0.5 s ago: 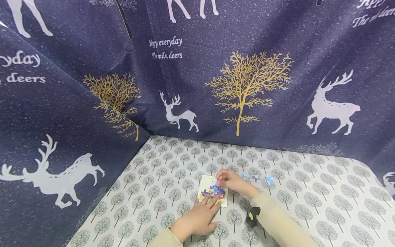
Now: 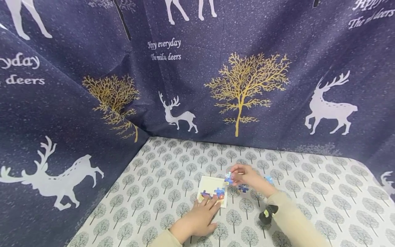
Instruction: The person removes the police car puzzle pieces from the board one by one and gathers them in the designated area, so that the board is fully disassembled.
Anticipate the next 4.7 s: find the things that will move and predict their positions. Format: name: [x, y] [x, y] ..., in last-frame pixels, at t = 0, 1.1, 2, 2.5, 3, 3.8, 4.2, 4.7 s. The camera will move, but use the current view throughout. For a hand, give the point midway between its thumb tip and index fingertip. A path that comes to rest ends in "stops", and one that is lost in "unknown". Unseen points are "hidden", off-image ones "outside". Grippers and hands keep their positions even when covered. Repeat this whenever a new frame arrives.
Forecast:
blue and white puzzle piece: [229, 180] [254, 190] stops
right hand: [230, 175] [256, 189] [256, 190] [254, 186] [235, 180] [222, 191] stops

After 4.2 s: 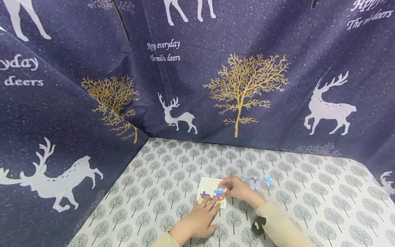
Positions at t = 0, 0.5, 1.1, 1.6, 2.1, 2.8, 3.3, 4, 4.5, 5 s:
light and dark blue puzzle piece: [220, 192] [220, 191] [230, 186] [256, 182] [268, 190] [266, 192] stops
right hand: [220, 193] [220, 192] [230, 184] [257, 182] [271, 190] [271, 193] [272, 194] [270, 190] [256, 182] [219, 184]

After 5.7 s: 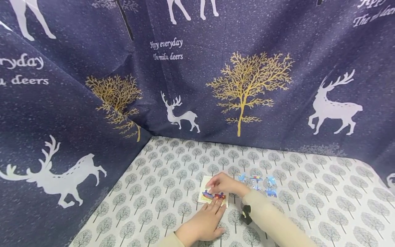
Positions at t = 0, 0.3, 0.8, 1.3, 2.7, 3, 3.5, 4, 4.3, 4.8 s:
purple and yellow corner puzzle piece: [206, 196] [205, 196] [205, 195] [206, 193] [245, 199] stops
right hand: [208, 191] [207, 193] [206, 192] [206, 188] [247, 195] [246, 197] [247, 198] [243, 186] [227, 183] [215, 190]

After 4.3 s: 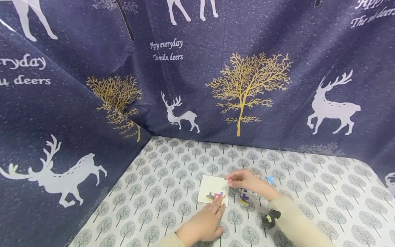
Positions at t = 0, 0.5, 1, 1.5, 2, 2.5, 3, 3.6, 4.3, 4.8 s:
purple, red and yellow edge puzzle piece: [211, 197] [211, 197] [212, 197] [212, 197] [213, 197] [213, 194] [228, 186] [250, 188] [263, 200] [258, 201]
right hand: [227, 182] [214, 189] [212, 195] [211, 197] [211, 198] [211, 192] [227, 184] [249, 185] [262, 197] [260, 201]

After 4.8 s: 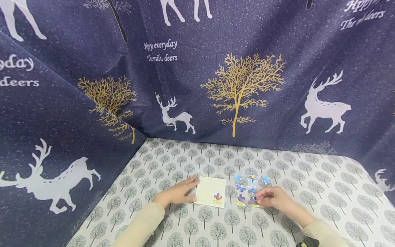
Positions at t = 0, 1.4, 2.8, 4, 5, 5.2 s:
red and yellow corner puzzle piece: [218, 198] [218, 198] [218, 198] [228, 193] [270, 199] [270, 202]
right hand: [256, 201] [245, 193] [219, 201] [227, 191] [272, 196] [271, 201]

